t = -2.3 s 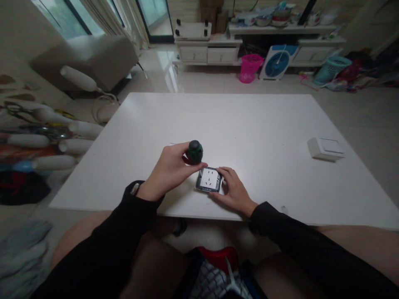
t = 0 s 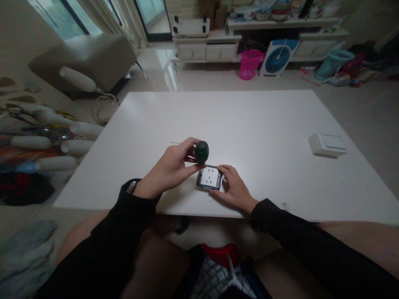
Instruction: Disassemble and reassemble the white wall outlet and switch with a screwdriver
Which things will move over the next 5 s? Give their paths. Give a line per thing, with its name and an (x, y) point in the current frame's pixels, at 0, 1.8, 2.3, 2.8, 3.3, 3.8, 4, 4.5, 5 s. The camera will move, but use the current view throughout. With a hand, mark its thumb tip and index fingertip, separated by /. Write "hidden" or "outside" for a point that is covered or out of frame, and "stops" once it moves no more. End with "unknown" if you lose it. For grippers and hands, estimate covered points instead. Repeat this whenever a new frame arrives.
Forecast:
green-handled screwdriver: hidden (158, 124) (165, 143) (173, 135) (206, 157) (216, 169) (194, 146) (231, 163) (214, 158)
white square outlet cover frame: (174, 151) (174, 151) (174, 151) (184, 140) (207, 161) (216, 172) (225, 167) (229, 167) (219, 182)
left hand: (206, 165)/(205, 150) (165, 131)/(159, 133) (168, 151)/(164, 150) (184, 145)/(180, 148) (221, 171)/(215, 169) (229, 177)/(222, 175) (213, 159)/(208, 162) (225, 171)/(212, 173) (217, 167)/(214, 166)
right hand: (212, 191)/(215, 167) (212, 191)/(215, 168) (212, 191)/(214, 168) (212, 188)/(217, 162) (213, 187)/(225, 157) (216, 188)/(226, 159) (224, 182)/(235, 155) (225, 180)/(235, 156) (236, 178)/(232, 172)

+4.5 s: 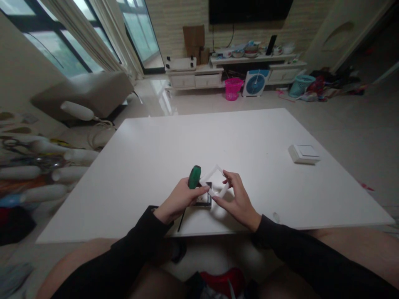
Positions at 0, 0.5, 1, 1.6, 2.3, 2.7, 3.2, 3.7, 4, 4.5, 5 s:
green-handled screwdriver: (193, 184) (190, 179) (186, 174) (185, 178) stops
white square outlet cover frame: (216, 183) (208, 198) (204, 196) (210, 189) (211, 188) (211, 189) (210, 191) stops
left hand: (212, 186)/(202, 190) (206, 184)/(204, 182) (194, 179)/(194, 180) (185, 183)/(183, 181) (184, 180)/(186, 175) (193, 206)/(201, 184) (203, 208)/(207, 179) (202, 209)/(204, 187) stops
right hand: (215, 195)/(221, 172) (224, 193)/(219, 187) (216, 206)/(214, 205) (217, 200)/(217, 201) (219, 198)/(219, 200) (218, 199)/(218, 201) (218, 203)/(218, 203) (216, 205)/(213, 185) (217, 205)/(212, 184) (216, 207)/(212, 183) (215, 209)/(210, 185)

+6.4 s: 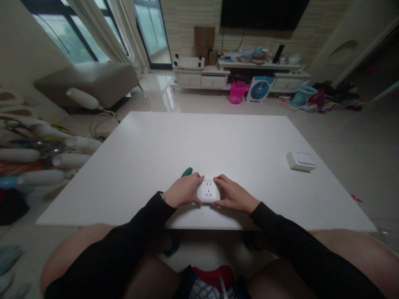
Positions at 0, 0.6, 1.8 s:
wall outlet body: (208, 190) (209, 191) (220, 191)
white square outlet cover frame: (208, 190) (209, 191) (220, 191)
left hand: (200, 207)/(204, 183) (201, 204)/(204, 185) (214, 208)/(219, 179)
right hand: (214, 205)/(209, 183) (212, 202)/(213, 176) (225, 205)/(216, 179)

